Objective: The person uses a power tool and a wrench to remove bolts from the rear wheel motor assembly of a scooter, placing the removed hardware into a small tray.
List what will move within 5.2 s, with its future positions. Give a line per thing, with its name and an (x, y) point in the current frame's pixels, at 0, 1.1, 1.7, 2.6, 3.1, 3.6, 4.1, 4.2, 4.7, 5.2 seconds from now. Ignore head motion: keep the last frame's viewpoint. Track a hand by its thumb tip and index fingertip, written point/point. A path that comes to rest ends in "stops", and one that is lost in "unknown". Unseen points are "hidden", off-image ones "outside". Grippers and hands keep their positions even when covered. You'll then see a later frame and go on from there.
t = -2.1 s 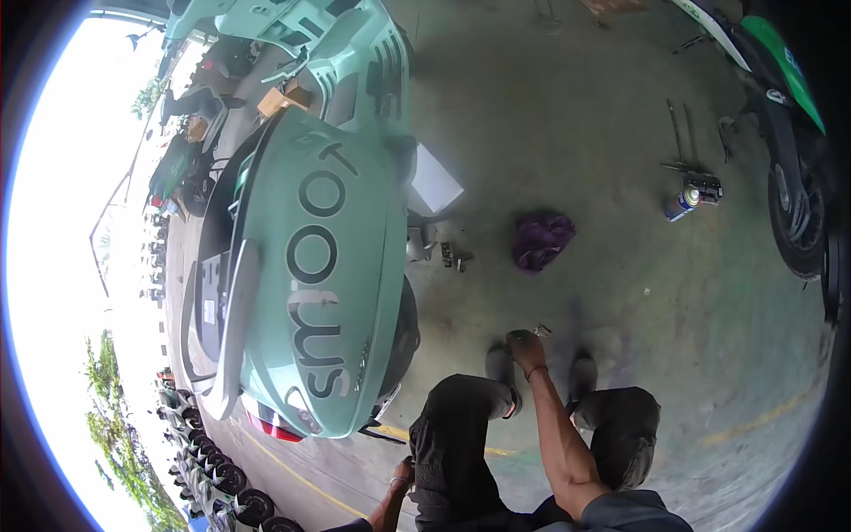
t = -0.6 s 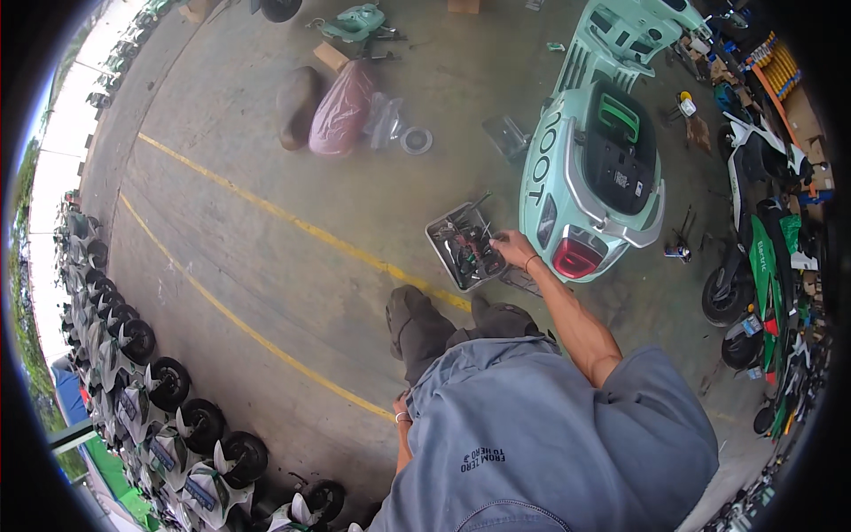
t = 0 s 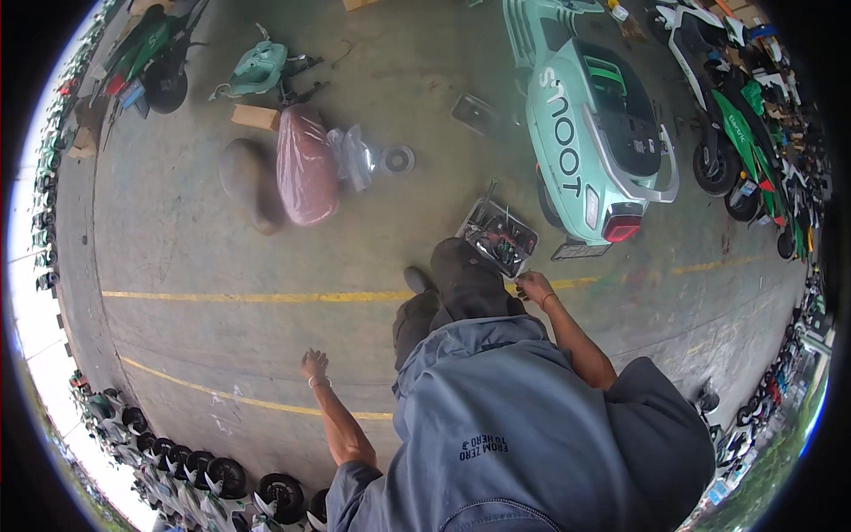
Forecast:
black cordless impact wrench: (500, 242) (500, 242) (500, 242) (500, 242) (500, 242) (490, 233) (455, 253) (450, 245) (427, 236) (420, 241)
left hand: (308, 350)/(308, 349) (417, 85)/(412, 87) (484, 110)/(485, 108) (480, 201)/(485, 205) (487, 186)/(492, 190) (490, 199)/(497, 204) (478, 216)/(489, 219) (483, 208)/(492, 209) (474, 216)/(482, 210) (451, 227)/(456, 227)
right hand: (516, 284)/(517, 285) (430, 272)/(424, 273) (479, 236)/(483, 241) (504, 257)/(516, 251) (506, 249)/(516, 244) (491, 243)/(504, 240) (447, 243)/(450, 254) (447, 235)/(447, 247) (430, 230)/(429, 235) (422, 238)/(423, 245)

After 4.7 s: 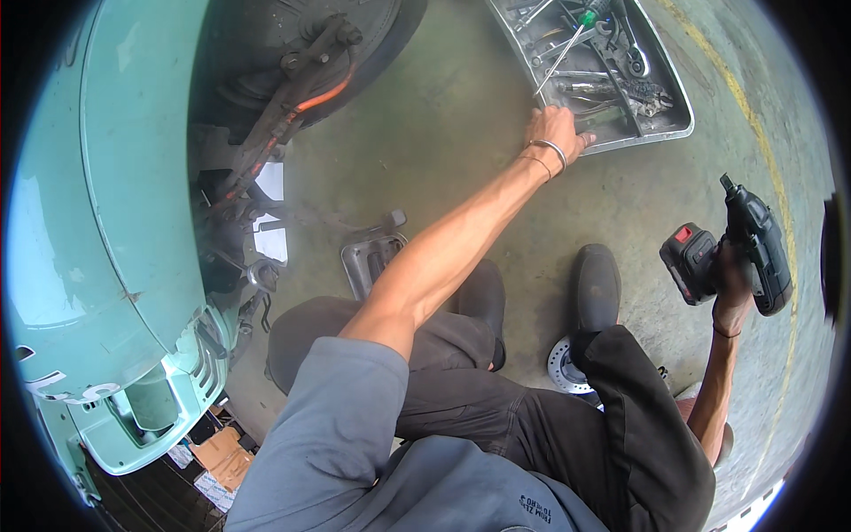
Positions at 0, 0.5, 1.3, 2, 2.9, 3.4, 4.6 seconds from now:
black cordless impact wrench: (745, 250) (738, 245) (727, 264) (724, 270) (725, 268) (725, 272) (742, 234)
steel socket extension bar: hidden (557, 37) (557, 37) (557, 37) (557, 37) (557, 37) (575, 56)
left hand: (593, 142)/(563, 132) (663, 181)/(645, 165) (573, 72)/(565, 62) (512, 27)/(509, 10) (533, 8)/(532, 3) outside/(529, 1) (585, 69)/(571, 53)
right hand: (727, 249)/(730, 237) (727, 242)/(734, 226) (703, 245)/(710, 239) (699, 245)/(703, 245) (698, 246)/(706, 247) (698, 248)/(706, 248) (725, 222)/(735, 202)

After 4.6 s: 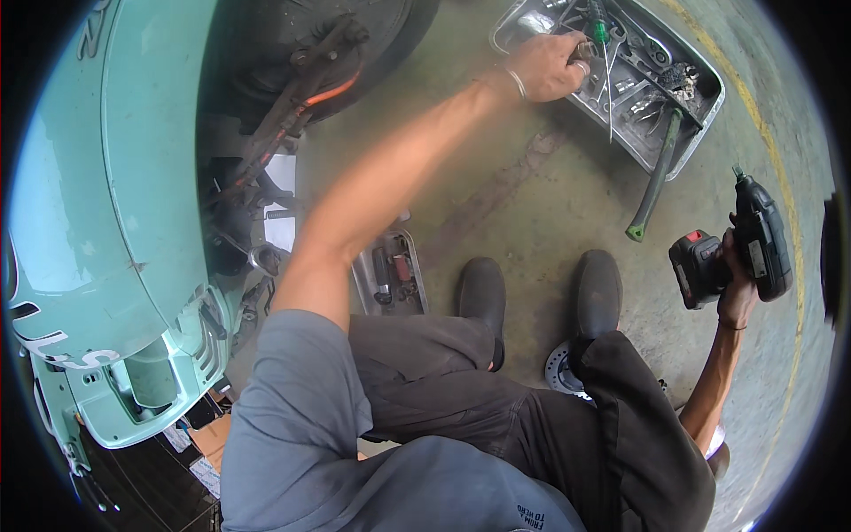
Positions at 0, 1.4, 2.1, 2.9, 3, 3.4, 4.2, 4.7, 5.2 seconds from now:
black cordless impact wrench: (749, 246) (573, 202) (538, 210) (481, 185) (496, 179) (491, 178) (489, 182) (490, 173) (475, 174)
steel socket extension bar: (581, 56) (428, 144) (383, 148) (368, 85) (373, 78) (371, 77) (377, 80) (379, 79) (373, 83)
left hand: (591, 69)/(579, 54) (459, 116)/(435, 139) (460, 140)/(442, 140) (349, 67)/(363, 66) (353, 63)/(368, 60) (343, 67)/(368, 58) (346, 72)/(369, 66) (322, 66)/(340, 69) (296, 76)/(267, 87)
right hand: (732, 233)/(743, 213) (533, 250)/(532, 212) (507, 253)/(502, 228) (452, 198)/(456, 172) (463, 201)/(466, 178) (459, 191)/(456, 156) stops

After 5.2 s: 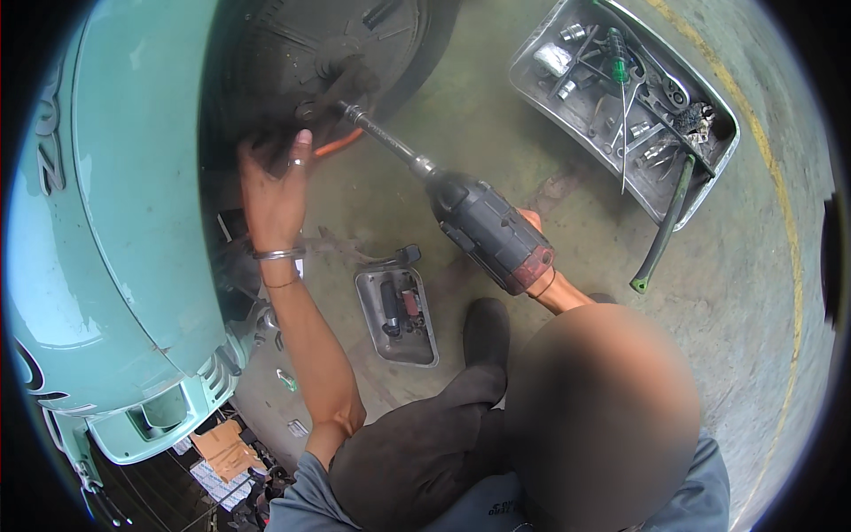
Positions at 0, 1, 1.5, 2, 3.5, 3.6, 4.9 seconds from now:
black cordless impact wrench: (489, 231) (483, 232) (486, 235) (484, 236) (493, 243) (492, 243) (512, 262)
steel socket extension bar: (388, 140) (388, 139) (387, 138) (386, 138) (391, 147) (389, 145) (430, 171)
left hand: (307, 129)/(275, 134) (311, 78)/(310, 84) (310, 78)/(309, 86) (316, 75)/(310, 83) (318, 71)/(320, 83) (316, 70)/(321, 83) (319, 70)/(309, 83)
right hand: (475, 250)/(472, 213) (473, 250)/(473, 206) (471, 260)/(470, 212) (470, 261)/(470, 216) (476, 263)/(479, 248) (475, 262)/(478, 248) (503, 279)/(503, 245)

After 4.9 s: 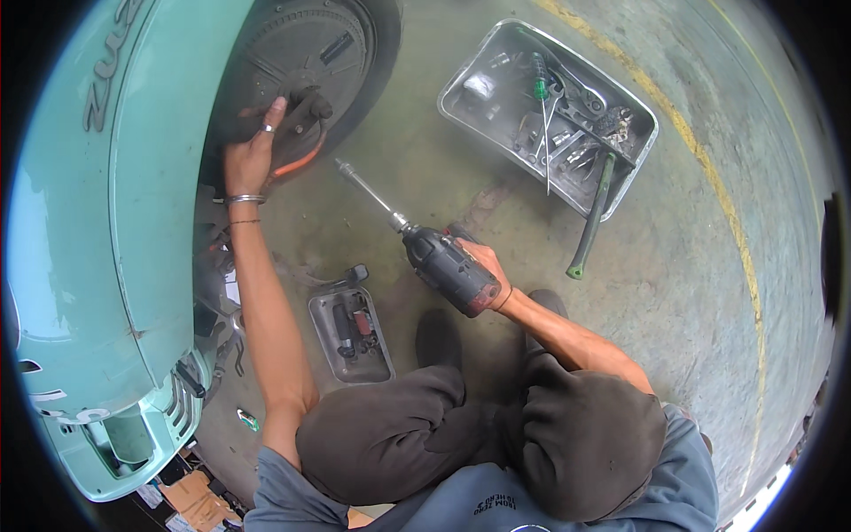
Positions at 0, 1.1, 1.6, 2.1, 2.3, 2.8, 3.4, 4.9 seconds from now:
black cordless impact wrench: (451, 269) (423, 307) (301, 340) (306, 333) (315, 331) (303, 336) (285, 344) (300, 332)
steel socket extension bar: (371, 193) (324, 245) (217, 236) (218, 227) (218, 228) (218, 228) hidden (219, 242)
left hand: (279, 102)/(268, 115) (317, 241)/(340, 231) (205, 245)/(210, 261) (214, 233)/(210, 240) (216, 233)/(218, 241) (205, 227)/(212, 233) (197, 224)/(189, 246) (183, 205)/(183, 192)
right hand: (445, 285)/(441, 254) (425, 315)/(419, 280) (322, 333)/(320, 294) (327, 322)/(323, 285) (331, 316)/(322, 281) (319, 321)/(317, 291) (319, 315)/(320, 288) (326, 328)/(319, 286)

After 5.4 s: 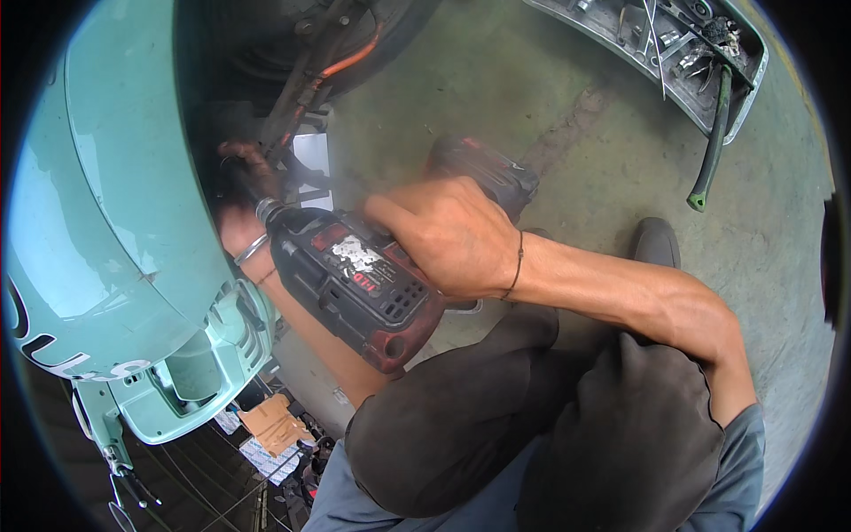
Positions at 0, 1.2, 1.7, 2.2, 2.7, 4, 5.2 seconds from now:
black cordless impact wrench: (359, 275) (313, 284) (306, 298) (317, 299) (322, 298) (553, 220) (629, 195)
steel socket extension bar: (250, 188) (237, 182) (241, 202) (239, 199) (244, 199) (411, 134) (516, 109)
left hand: (204, 154)/(217, 133) (200, 157)/(214, 131) (202, 160)/(216, 134) (201, 167)/(215, 140) (201, 168)/(213, 142) (207, 165)/(230, 138) (380, 224)/(377, 221)
right hand: (390, 260)/(378, 213) (350, 246)/(359, 215) (348, 289)/(341, 243) (358, 280)/(346, 247) (365, 284)/(352, 247) (536, 226)/(525, 185) (598, 194)/(597, 184)

